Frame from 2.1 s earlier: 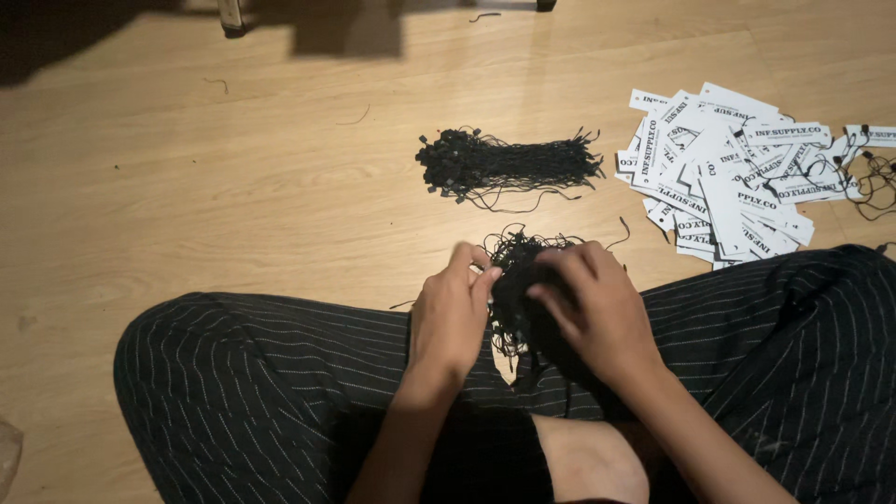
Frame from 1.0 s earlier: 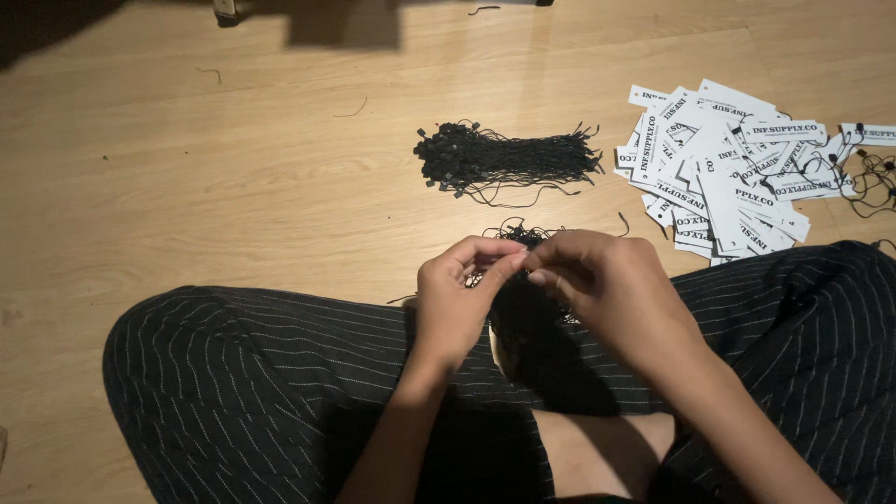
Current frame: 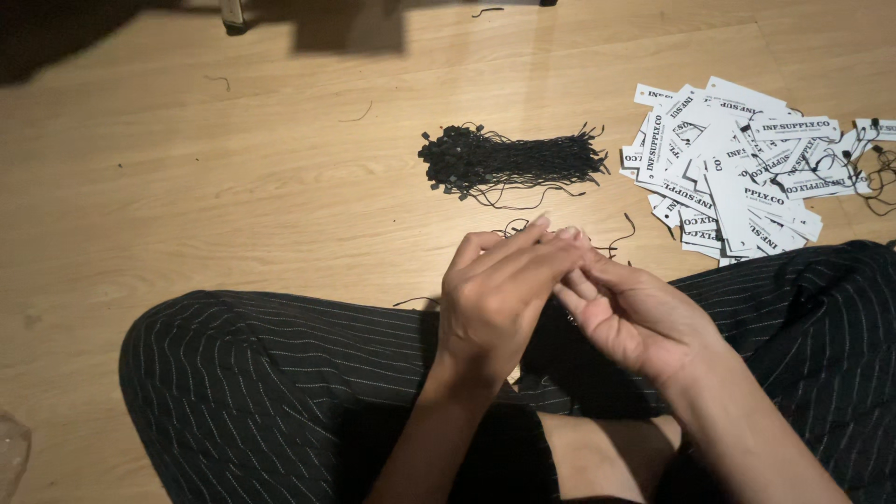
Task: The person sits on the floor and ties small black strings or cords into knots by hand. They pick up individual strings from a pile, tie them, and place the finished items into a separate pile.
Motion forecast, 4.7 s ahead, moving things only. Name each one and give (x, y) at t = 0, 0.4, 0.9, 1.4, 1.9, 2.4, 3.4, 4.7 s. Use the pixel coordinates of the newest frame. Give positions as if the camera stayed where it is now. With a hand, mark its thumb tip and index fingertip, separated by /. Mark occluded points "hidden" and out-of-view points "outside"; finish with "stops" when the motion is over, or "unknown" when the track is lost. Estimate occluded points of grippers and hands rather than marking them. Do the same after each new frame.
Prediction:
small bunch of black tag strings: (531, 255) (509, 263) (559, 225) (530, 235) (429, 234) (419, 270) (473, 271) (541, 282)
left hand: (571, 259)/(585, 257) (558, 234)/(558, 222) (559, 226)/(556, 213) (567, 225)/(570, 209) (393, 191)/(396, 176) (341, 238)/(370, 220) (460, 270)/(480, 260) (575, 285)/(567, 272)
right hand: (588, 248)/(575, 232) (564, 255)/(575, 224) (577, 238)/(582, 226) (574, 246)/(556, 203) (546, 274)/(535, 300) (526, 309)/(537, 341) (552, 312)/(544, 310) (573, 270)/(578, 242)

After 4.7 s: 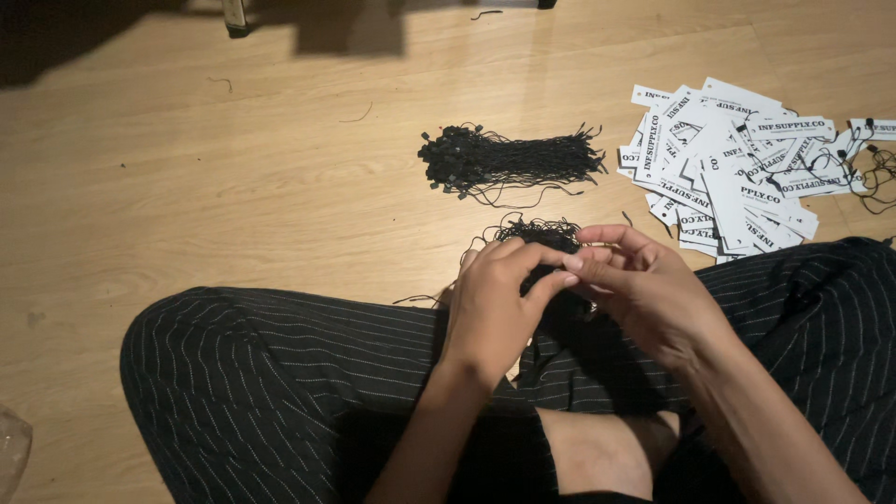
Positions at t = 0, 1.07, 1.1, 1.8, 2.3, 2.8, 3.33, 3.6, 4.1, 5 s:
small bunch of black tag strings: (539, 277) (412, 241) (412, 242) (436, 265) (484, 253) (511, 247) (531, 256) (530, 249) (528, 253) (511, 248)
left hand: (573, 279)/(565, 267) (381, 210)/(391, 214) (388, 212)/(394, 216) (407, 228)/(416, 222) (467, 240)/(497, 237) (495, 237)/(526, 237) (556, 247)/(561, 259) (549, 246)/(554, 251) (560, 248)/(554, 254) (531, 244)/(537, 251)
right hand: (571, 265)/(576, 238) (546, 328)/(538, 316) (548, 327)/(538, 316) (545, 332)/(542, 318) (563, 282)/(554, 266) (574, 262)/(563, 229) (557, 244)/(579, 230) (550, 244)/(561, 226) (566, 238)/(556, 244) (552, 244)/(551, 226)

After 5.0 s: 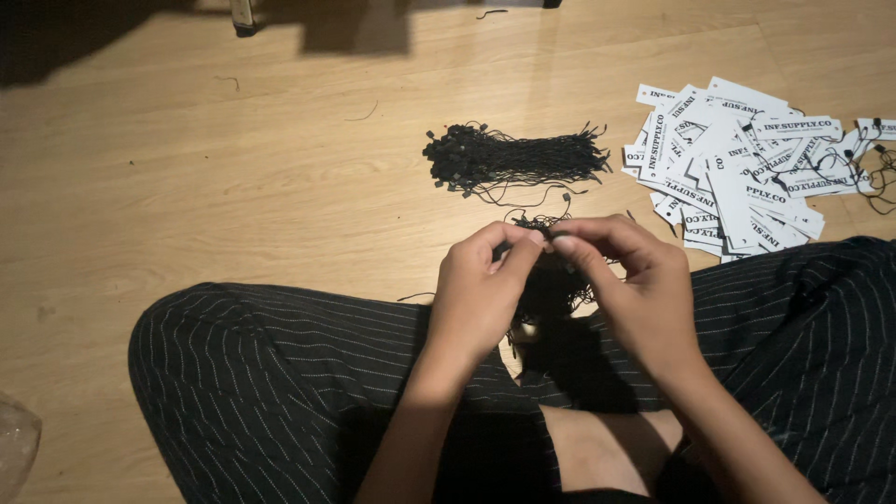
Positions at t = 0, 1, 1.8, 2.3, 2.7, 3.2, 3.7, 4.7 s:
small bunch of black tag strings: (515, 246) (560, 244) (455, 255) (434, 261) (473, 270) (514, 242) (545, 261) (561, 229)
left hand: (534, 242)/(541, 249) (542, 222)/(569, 248) (345, 216)/(360, 213) (415, 220)/(422, 198) (466, 233)/(476, 216) (497, 236)/(527, 231) (569, 248)/(564, 274) (548, 204)/(567, 233)
right hand: (556, 242)/(555, 224) (554, 259)/(567, 242) (572, 257)/(558, 285) (537, 309)/(538, 289) (566, 300)/(546, 289) (576, 271)/(562, 238) (575, 253)/(576, 211) (574, 235)/(573, 217)

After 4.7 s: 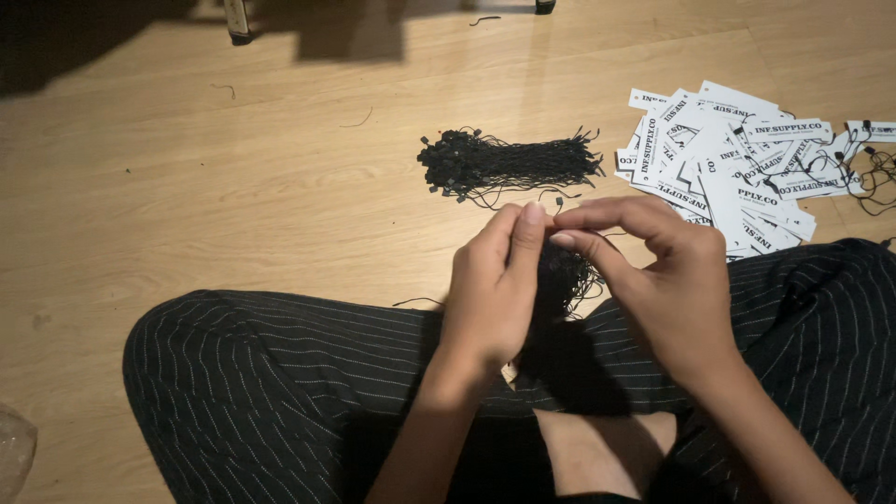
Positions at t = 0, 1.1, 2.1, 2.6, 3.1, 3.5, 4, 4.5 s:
small bunch of black tag strings: (549, 232) (459, 279) (419, 269) (431, 285) (496, 259) (519, 239) (523, 224) (543, 223)
left hand: (536, 208)/(556, 236) (398, 255)/(403, 266) (370, 238)/(380, 237) (395, 222)/(415, 221) (498, 285)/(506, 205) (515, 257)/(546, 199) (525, 237)/(556, 173) (558, 225)/(537, 143)
right hand: (562, 239)/(561, 221) (520, 280)/(539, 320) (531, 288)/(524, 269) (553, 295)/(538, 273) (556, 281)/(552, 274) (564, 252)/(567, 241) (567, 246)/(562, 220) (563, 224)/(553, 204)

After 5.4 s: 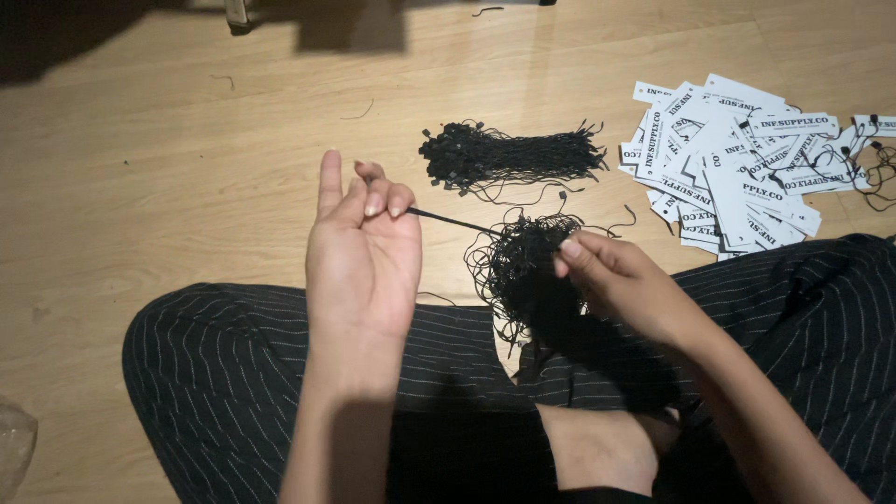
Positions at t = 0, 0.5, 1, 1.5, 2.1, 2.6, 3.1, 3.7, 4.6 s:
small bunch of black tag strings: (456, 223) (438, 236) (448, 235) (553, 243) (551, 265) (516, 258) (475, 251) (538, 251) (541, 228)
left hand: (374, 195)/(330, 153) (403, 206)/(415, 167) (433, 205)/(451, 166) (567, 249)/(556, 251) (543, 252)/(543, 278) (551, 256)/(534, 302) (500, 226)/(491, 276) (539, 241)/(540, 259) (540, 201)/(550, 210)
right hand: (563, 246)/(562, 279) (574, 264)/(565, 255) (574, 238)/(563, 223) (584, 208)/(575, 203) (534, 267)/(514, 241) (539, 297)/(520, 234) (576, 254)/(556, 264) (566, 263)/(546, 285) (555, 243)/(549, 270)

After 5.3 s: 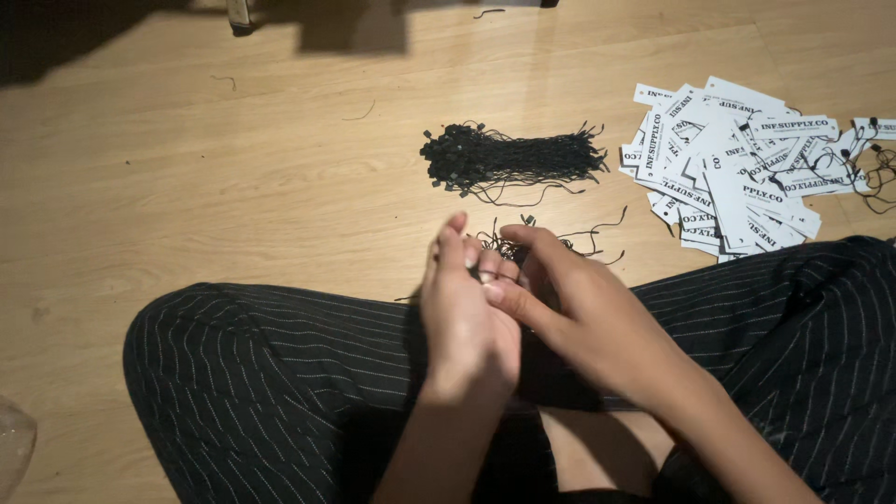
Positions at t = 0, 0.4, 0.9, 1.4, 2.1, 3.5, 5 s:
small bunch of black tag strings: (483, 276) (471, 242) (532, 241) (489, 242) (386, 204) (528, 213) (505, 236)
left hand: (449, 230)/(464, 219) (385, 206)/(384, 186) (459, 266)/(479, 260) (437, 192)/(429, 200) (361, 172)/(409, 188) (540, 213)/(571, 239) (520, 233)/(544, 247)
right hand: (494, 294)/(496, 234) (556, 235)/(562, 285) (595, 201)/(602, 242) (540, 249)/(563, 302) (518, 296)/(514, 271) (561, 226)/(550, 205) (542, 237)/(539, 226)

